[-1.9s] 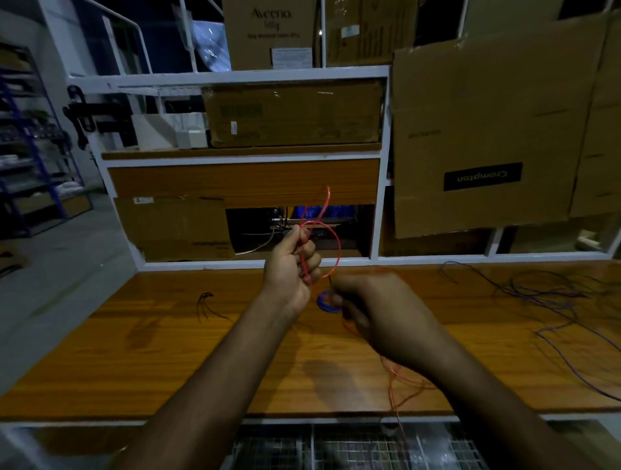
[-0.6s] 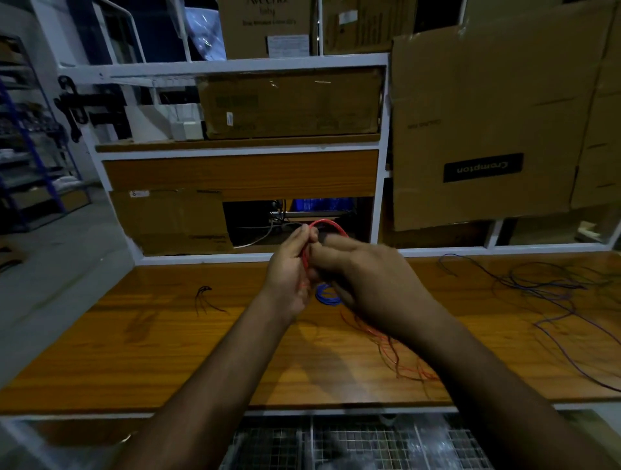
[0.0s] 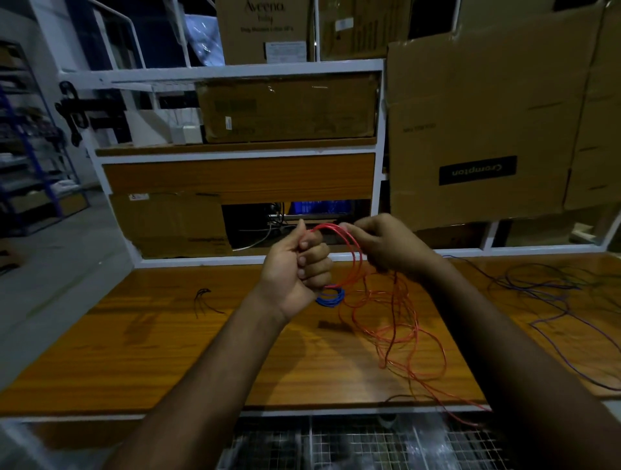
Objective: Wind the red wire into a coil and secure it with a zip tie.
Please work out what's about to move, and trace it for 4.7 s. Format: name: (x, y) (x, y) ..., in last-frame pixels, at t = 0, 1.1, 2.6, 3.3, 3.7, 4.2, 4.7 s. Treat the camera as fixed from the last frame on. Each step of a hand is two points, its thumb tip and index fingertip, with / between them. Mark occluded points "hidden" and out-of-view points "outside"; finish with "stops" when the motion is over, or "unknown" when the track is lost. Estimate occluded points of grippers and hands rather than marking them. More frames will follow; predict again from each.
red wire: (357, 255) (319, 228) (325, 236) (340, 236) (324, 269) (344, 243) (319, 233)
left hand: (304, 224)/(306, 247) (299, 223)/(314, 237) (277, 213)/(276, 226) (297, 219)/(301, 235) (301, 214)/(312, 231) (299, 214)/(301, 232) (273, 209)/(271, 224)
right hand: (342, 222)/(352, 249) (318, 270)/(298, 259) (386, 306)/(372, 291) (327, 286)/(296, 276) (333, 217)/(327, 215) (339, 211)/(344, 230) (422, 242)/(369, 266)

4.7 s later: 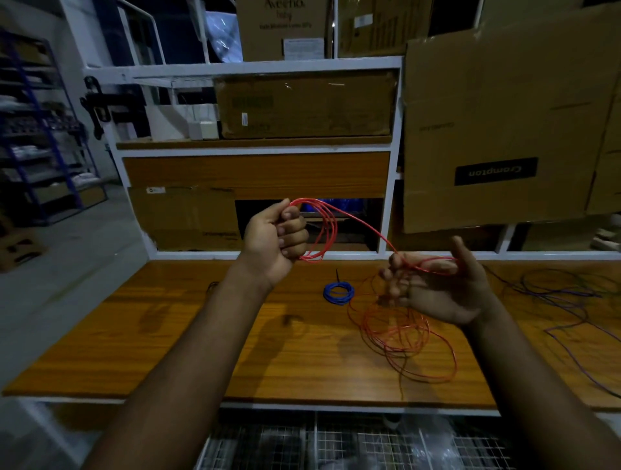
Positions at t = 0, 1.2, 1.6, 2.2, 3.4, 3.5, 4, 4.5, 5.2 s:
red wire: (332, 229) (318, 246) (302, 248) (313, 235) (348, 259) (343, 258) (343, 260) (311, 232) (345, 271)
left hand: (287, 203)/(285, 218) (283, 223)/(286, 238) (264, 229)/(268, 241) (271, 217)/(276, 230) (307, 228)/(307, 250) (302, 227)/(299, 248) (306, 223)/(306, 245) (263, 210)/(264, 226) (309, 220)/(317, 241)
right hand: (436, 240)/(382, 263) (368, 257)/(362, 264) (433, 212)/(426, 211) (331, 322)/(319, 322) (376, 226)/(373, 241) (360, 245)/(354, 258) (345, 231)/(333, 249) (368, 330)/(353, 323) (323, 220)/(327, 213)

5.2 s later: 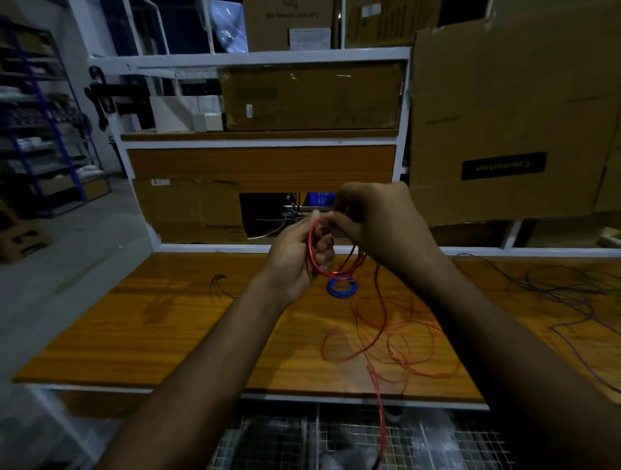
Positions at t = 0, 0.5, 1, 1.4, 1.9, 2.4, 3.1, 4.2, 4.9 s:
red wire: (351, 264) (351, 253) (351, 257) (344, 241) (337, 225) (334, 236) (289, 196) (293, 237) (264, 231)
left hand: (315, 213)/(324, 233) (304, 203)/(320, 223) (308, 206)/(314, 227) (300, 212)/(297, 231) (289, 201)/(291, 219) (297, 209)/(301, 228) (236, 174)/(243, 191) (254, 216)/(261, 229) (222, 214)/(230, 227)
right hand: (330, 213)/(334, 206) (328, 200)/(334, 221) (333, 203)/(326, 228) (346, 234)/(335, 244) (362, 301)/(359, 299) (348, 245)/(340, 236) (371, 322)/(354, 300) (413, 253)/(404, 246) (441, 283)/(427, 284)

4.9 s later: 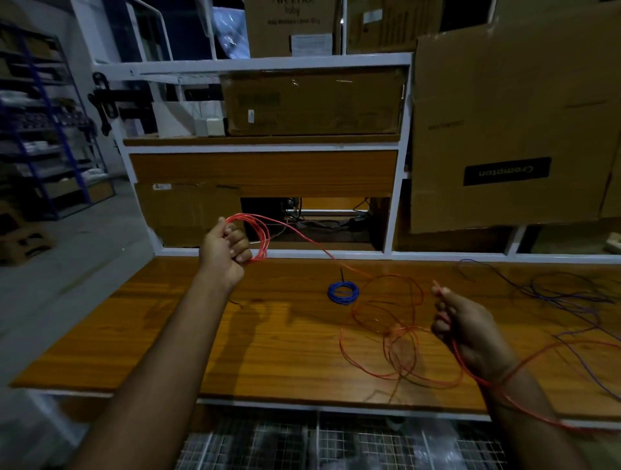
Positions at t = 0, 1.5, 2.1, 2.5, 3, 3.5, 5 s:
red wire: (264, 237) (346, 251) (325, 224) (345, 273) (342, 278) (328, 251) (313, 250)
left hand: (222, 220)/(230, 233) (308, 224)/(315, 243) (313, 217)/(329, 235) (330, 231)/(332, 258) (322, 240)/(306, 260) (295, 214)/(289, 233) (277, 220)/(276, 239)
right hand: (443, 292)/(429, 292) (339, 324)/(330, 321) (323, 261)/(319, 243) (344, 257)/(345, 239) (374, 282)/(369, 286) (336, 328)/(333, 326) (375, 280)/(366, 273)

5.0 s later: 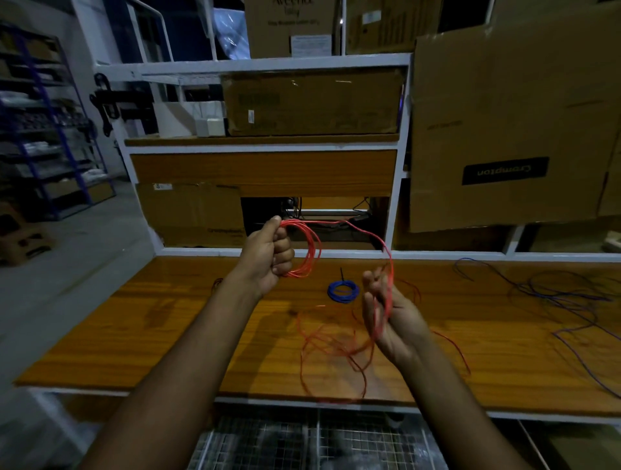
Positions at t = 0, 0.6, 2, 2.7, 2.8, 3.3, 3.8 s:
red wire: (312, 248) (315, 250) (283, 242) (275, 260) (274, 261) (282, 248) (302, 263)
left hand: (277, 219)/(276, 237) (277, 223)/(278, 242) (243, 220)/(247, 234) (236, 239)/(242, 252) (236, 239)/(241, 253) (242, 224)/(247, 241) (272, 238)/(277, 256)
right hand: (373, 277)/(365, 270) (381, 268)/(374, 264) (346, 289)/(346, 283) (376, 301)/(365, 307) (387, 297)/(380, 303) (409, 270)/(401, 267) (325, 288)/(322, 286)

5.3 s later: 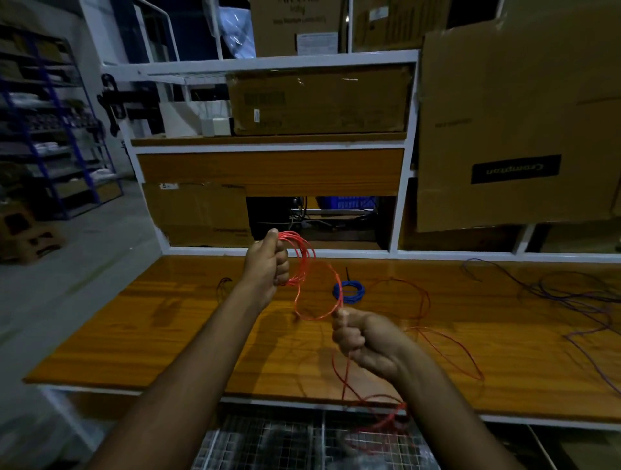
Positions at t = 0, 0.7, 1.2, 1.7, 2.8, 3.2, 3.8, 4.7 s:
red wire: (306, 259) (293, 259) (306, 255) (302, 275) (277, 288) (293, 305) (250, 311) (328, 280)
left hand: (273, 230)/(278, 248) (258, 230)/(262, 248) (271, 228)/(275, 245) (273, 247)/(280, 263) (248, 262)/(254, 277) (266, 277)/(273, 292) (220, 288)/(230, 298) (290, 247)/(288, 269)
right hand: (340, 324)/(338, 312) (409, 268)/(398, 253) (373, 284)/(373, 284) (365, 276)/(365, 273) (416, 303)/(407, 307) (337, 349)/(346, 338) (426, 311)/(418, 309) (340, 332)/(335, 323)

